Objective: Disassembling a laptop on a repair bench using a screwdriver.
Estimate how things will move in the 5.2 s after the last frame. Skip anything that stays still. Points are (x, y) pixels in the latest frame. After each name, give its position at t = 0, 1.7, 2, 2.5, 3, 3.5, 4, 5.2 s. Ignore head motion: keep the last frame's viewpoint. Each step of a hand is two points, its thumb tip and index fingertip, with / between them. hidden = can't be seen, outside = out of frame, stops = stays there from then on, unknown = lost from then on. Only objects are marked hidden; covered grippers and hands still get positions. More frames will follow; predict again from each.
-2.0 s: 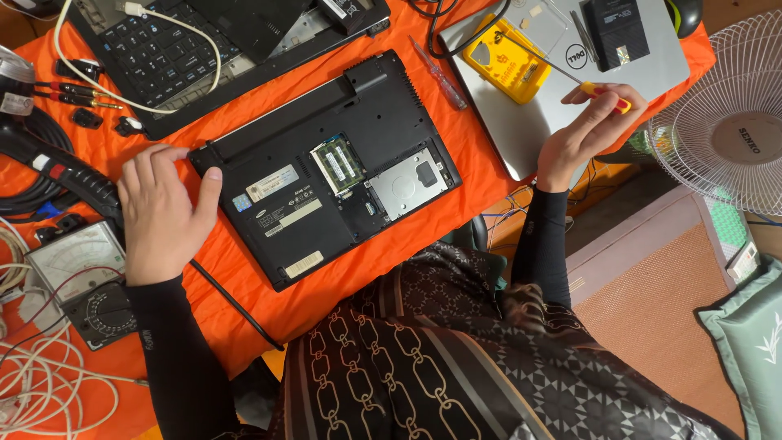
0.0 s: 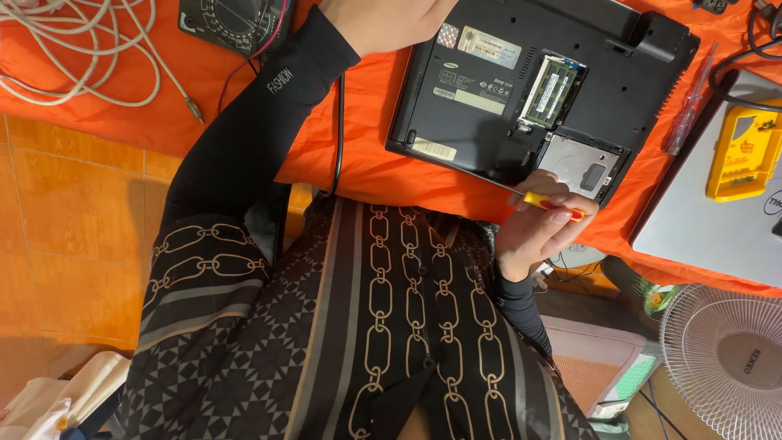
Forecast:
yellow and red screwdriver: (528, 198) (508, 217) (500, 216) (506, 203) (493, 197) (476, 191) (468, 203) (443, 165)
left hand: outside/(427, 5) outside outside outside outside outside outside outside
right hand: (562, 212)/(555, 200) (525, 232)/(537, 226) (498, 237)/(517, 223) (517, 236)/(528, 204) (498, 227)/(517, 196) (466, 214)/(489, 192) (436, 196)/(453, 185) (460, 165)/(445, 158)

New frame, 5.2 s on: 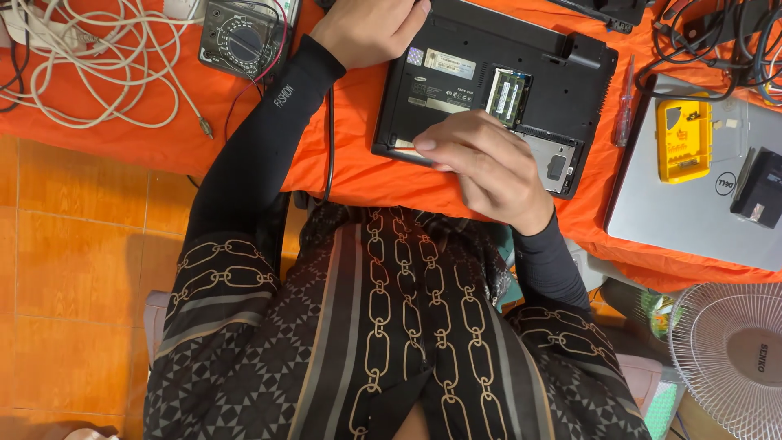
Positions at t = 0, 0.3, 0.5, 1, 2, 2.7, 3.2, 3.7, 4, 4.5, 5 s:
yellow and red screwdriver: (422, 153) (436, 148) (443, 145) (462, 137) (458, 152) (453, 145) (454, 153) (455, 153) (459, 152) (459, 156) (462, 148)
left hand: (415, 8)/(411, 5) (425, 24)/outside (417, 66)/(416, 4) (416, 90)/(418, 41) (416, 117)/(414, 40) stops
right hand: (437, 155)/(422, 144) (436, 160)/(407, 153) (443, 160)/(415, 150) (454, 159)/(450, 139) (457, 153)/(455, 135) (454, 148)/(456, 126) (452, 158)/(453, 138) (452, 157)/(456, 138) (452, 157)/(455, 135) (436, 166)/(451, 142) (441, 158)/(463, 133)

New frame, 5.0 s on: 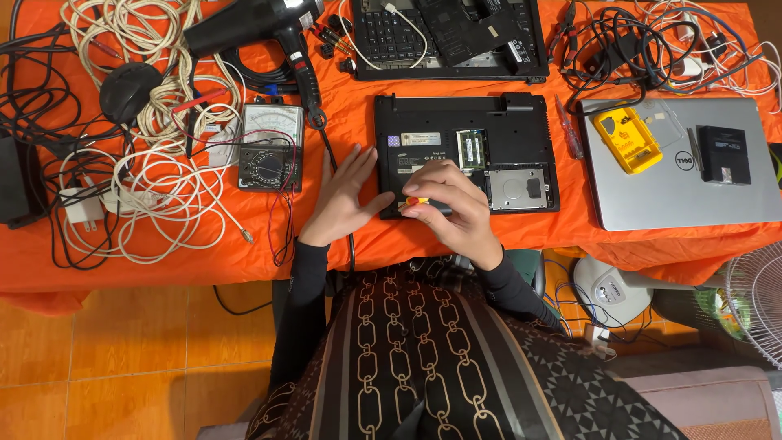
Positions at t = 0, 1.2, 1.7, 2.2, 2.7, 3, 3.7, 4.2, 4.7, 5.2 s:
right hand: (404, 213)/(410, 190) (411, 205)/(409, 181) (409, 208)/(408, 183) (407, 211)/(411, 185) (405, 214)/(405, 187) (412, 208)/(412, 187) (407, 213)/(411, 189) (407, 209)/(407, 188) (414, 203)/(412, 179) (422, 199)/(418, 177)

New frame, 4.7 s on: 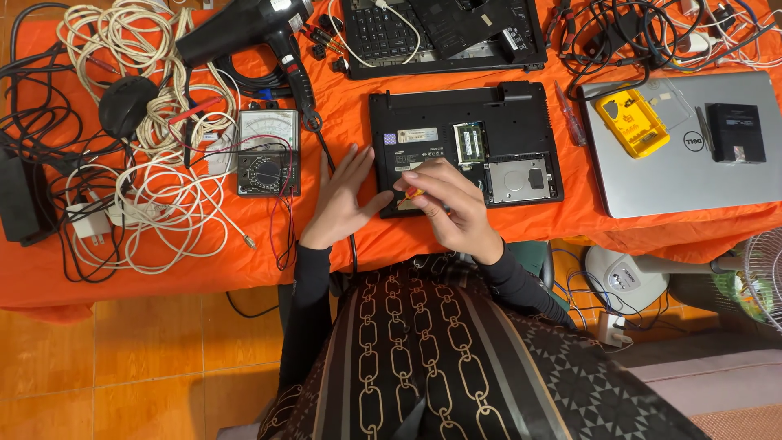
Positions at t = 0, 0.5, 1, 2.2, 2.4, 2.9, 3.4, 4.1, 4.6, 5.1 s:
yellow and red screwdriver: (413, 193) (417, 191) (413, 185) (410, 184) (409, 187) (399, 200) stops
right hand: (409, 199)/(405, 175) (417, 194)/(412, 172) (416, 188)/(417, 163) (414, 185)/(408, 162) (409, 190)/(407, 167) (394, 212)/(394, 184) (384, 230)/(377, 208) (387, 224)/(380, 205) (392, 224)/(381, 208) (395, 218)/(376, 208)

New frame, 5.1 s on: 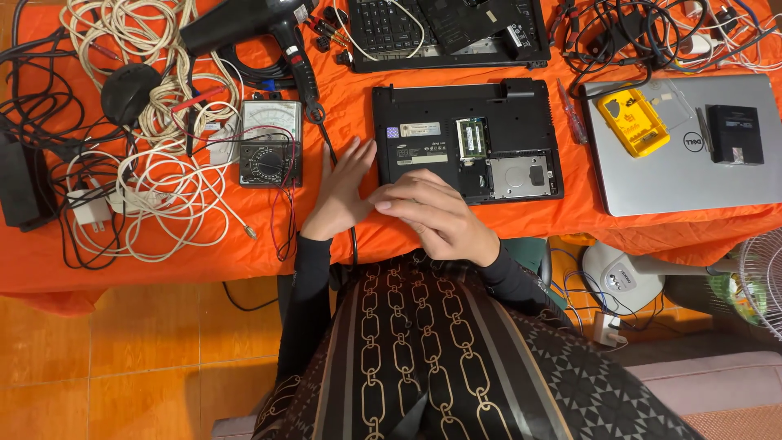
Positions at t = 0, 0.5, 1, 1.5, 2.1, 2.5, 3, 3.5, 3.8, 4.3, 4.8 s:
yellow and red screwdriver: (401, 201) (403, 200) (408, 199) (407, 193) (413, 190) (413, 189) (409, 197) (406, 201) (405, 197) (408, 197) (411, 190)
right hand: (397, 214)/(380, 204) (397, 216)/(383, 207) (399, 217)/(389, 207) (398, 214)/(390, 201) (403, 206)/(395, 191) (404, 203)/(395, 192) (413, 202)/(402, 183) (406, 204)/(402, 191) (404, 205)/(401, 186) (404, 206)/(403, 181) (411, 196)/(405, 176)

